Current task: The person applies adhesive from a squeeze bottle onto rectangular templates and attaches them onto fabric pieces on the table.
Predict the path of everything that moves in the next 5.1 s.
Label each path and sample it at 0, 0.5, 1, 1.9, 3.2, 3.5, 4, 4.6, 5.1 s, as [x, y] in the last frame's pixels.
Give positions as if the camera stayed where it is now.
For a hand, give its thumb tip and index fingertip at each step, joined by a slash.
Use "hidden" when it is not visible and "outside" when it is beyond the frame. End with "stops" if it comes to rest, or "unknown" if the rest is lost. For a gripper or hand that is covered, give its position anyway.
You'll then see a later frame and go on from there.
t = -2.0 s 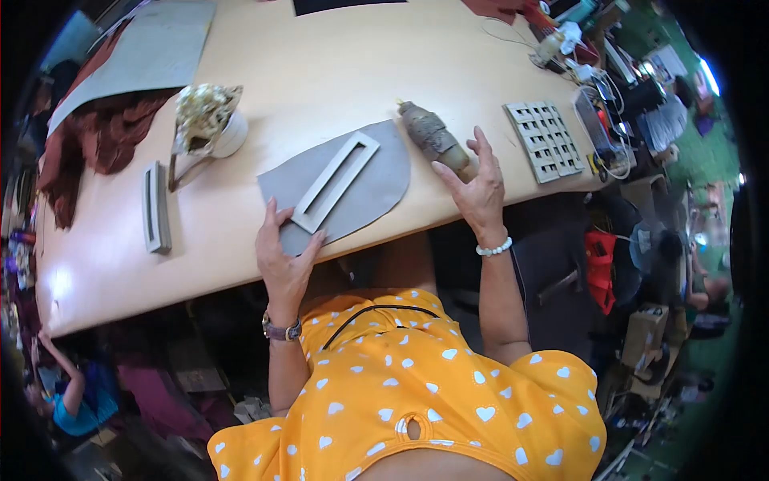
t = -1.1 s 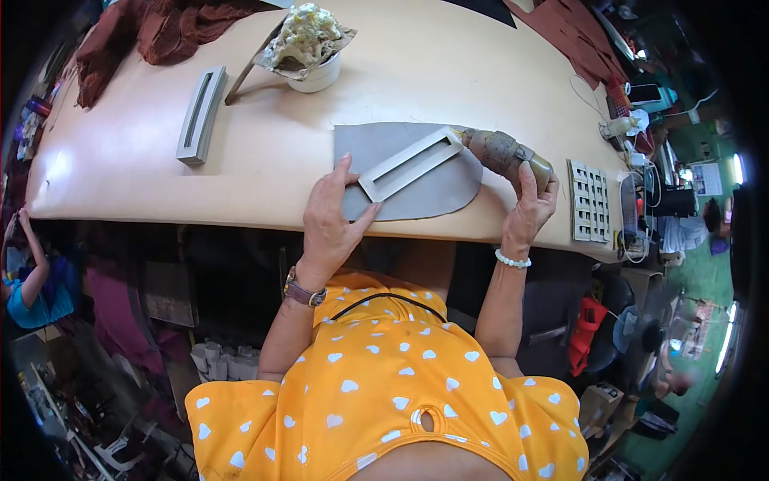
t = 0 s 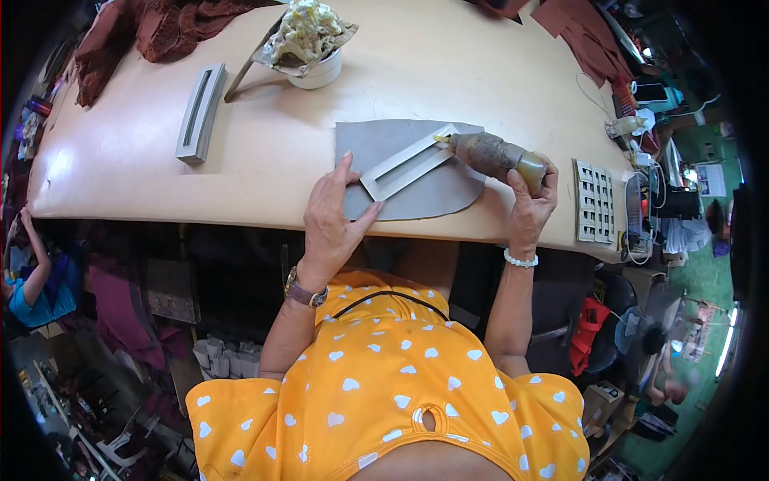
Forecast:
tape-wrapped glue squeeze bottle: [495, 158] [429, 197] [520, 175] [462, 204] [512, 145] stops
gray slotted rectangular template: [413, 162] [413, 162] [413, 162] [413, 162] [412, 161] [414, 160] [413, 156] [461, 149] [593, 204]
right hand: [508, 172]/[532, 155] [446, 213]/[476, 185] [541, 189]/[552, 178] [478, 218]/[505, 196] [457, 136]/[461, 135] [459, 131]/[462, 134] [468, 125]/[466, 120] [533, 158]/[527, 154] [596, 243]/[601, 238]

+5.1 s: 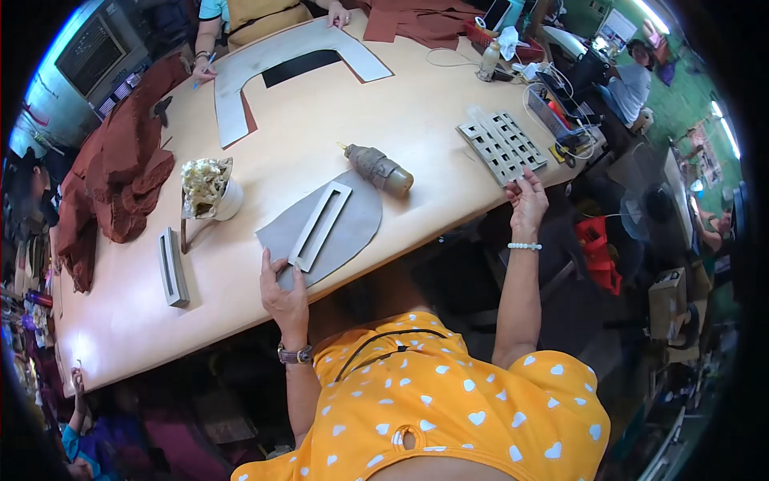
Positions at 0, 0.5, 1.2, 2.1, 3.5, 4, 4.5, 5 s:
tape-wrapped glue squeeze bottle: [379, 170] [379, 170] [379, 170] [379, 170] [374, 174] [372, 172] [369, 183] [334, 243]
right hand: [519, 176]/[522, 167] [517, 177]/[520, 170] [442, 170]/[451, 154] [412, 170]/[408, 154] [385, 178]/[397, 146] [381, 178]/[391, 144] [380, 186]/[387, 155] [344, 251]/[350, 210]

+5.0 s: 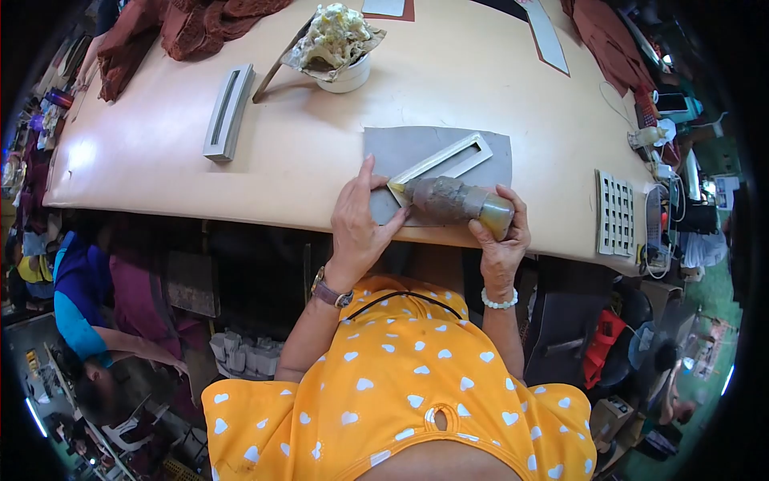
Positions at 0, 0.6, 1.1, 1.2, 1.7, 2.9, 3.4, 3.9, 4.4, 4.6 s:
tape-wrapped glue squeeze bottle: [454, 202] [544, 190] [520, 196] [504, 204] [503, 213] [536, 158] stops
gray slotted rectangular template: [441, 166] [441, 166] [441, 166] [441, 166] [441, 166] [445, 164] [540, 163] [619, 187] [607, 186] [615, 184]
left hand: [400, 211]/[374, 156] [399, 209]/[371, 153] [400, 208]/[374, 155] [397, 204]/[374, 158] [384, 195]/[370, 155] stops
right hand: [467, 222]/[499, 187] [556, 203]/[570, 191] [533, 210]/[550, 196] [520, 217]/[538, 202] [534, 229]/[524, 202] [501, 145]/[498, 140] [595, 166]/[587, 159] [645, 190]/[642, 193] [637, 190]/[636, 191] [642, 179]/[641, 176]

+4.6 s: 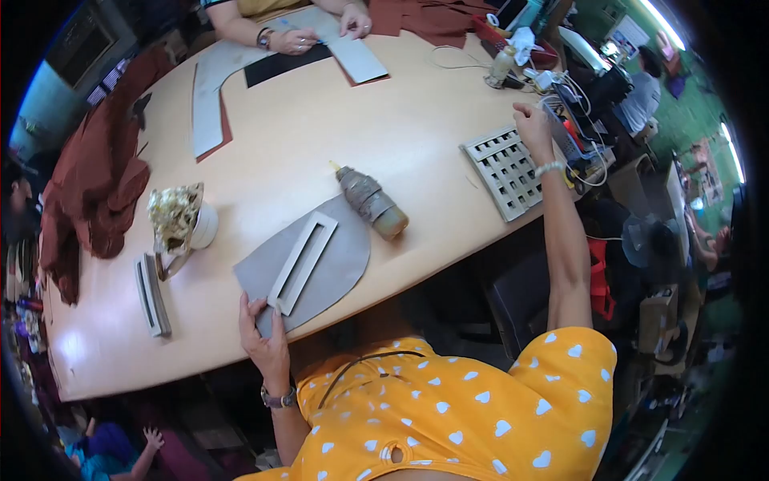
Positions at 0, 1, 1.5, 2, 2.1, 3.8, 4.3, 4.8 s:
tape-wrapped glue squeeze bottle: [370, 202] [377, 210] [363, 213] [370, 214] [369, 216] [369, 208] [352, 233] [319, 294]
right hand: [514, 113]/[514, 110] [401, 207]/[413, 187] [379, 215]/[398, 182] [387, 211]/[400, 193] [383, 216]/[397, 194] [382, 208]/[394, 189] [366, 235]/[377, 209] [337, 291]/[339, 262]

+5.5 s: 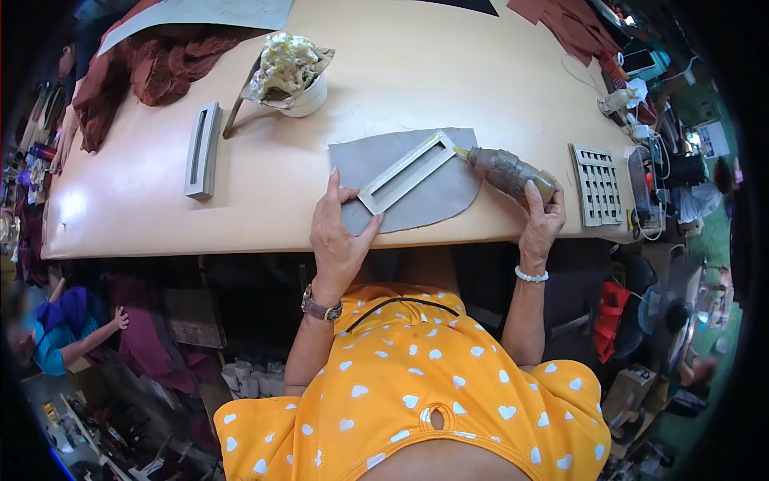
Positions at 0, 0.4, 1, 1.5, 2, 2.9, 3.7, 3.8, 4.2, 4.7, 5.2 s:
tape-wrapped glue squeeze bottle: [511, 176] [479, 196] [488, 166] [478, 141] [485, 148] stops
gray slotted rectangular template: [407, 173] [407, 173] [407, 173] [407, 173] [404, 173] [412, 164] [601, 184] stops
left hand: [374, 218]/[334, 169] [369, 214]/[334, 170] [353, 209]/[336, 179] [364, 211]/[331, 174] [365, 213]/[332, 176] [364, 210]/[338, 172] [362, 209]/[342, 173] [362, 209]/[342, 173] [362, 208]/[343, 173] [359, 212]/[342, 175] [373, 220]/[338, 174]
right hand: [529, 185]/[540, 173] [496, 207]/[513, 187] [514, 202]/[501, 181] [486, 162]/[504, 147] [427, 142]/[435, 121] [453, 123]/[451, 96] [637, 175]/[636, 167] [637, 181]/[637, 174] [629, 179]/[627, 175] [512, 175]/[534, 154] [484, 172]/[512, 145]

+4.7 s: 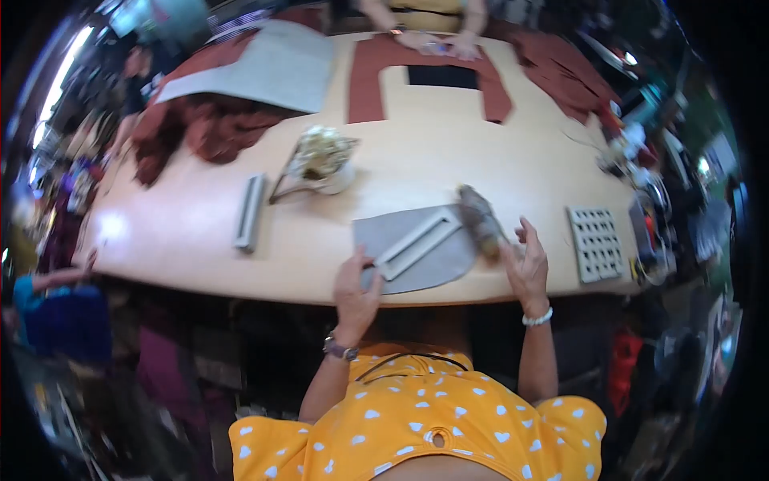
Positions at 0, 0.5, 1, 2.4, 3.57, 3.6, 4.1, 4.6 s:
tape-wrapped glue squeeze bottle: [478, 221] [480, 219] [496, 220] [437, 262] [492, 241] [490, 242] [434, 284] [490, 224]
right hand: [502, 242]/[523, 221] [481, 241]/[505, 215] [517, 237]/[522, 221] [447, 273]/[467, 250] [507, 248]/[520, 235] [505, 250]/[518, 236] [448, 292]/[464, 270] [500, 241]/[514, 237]

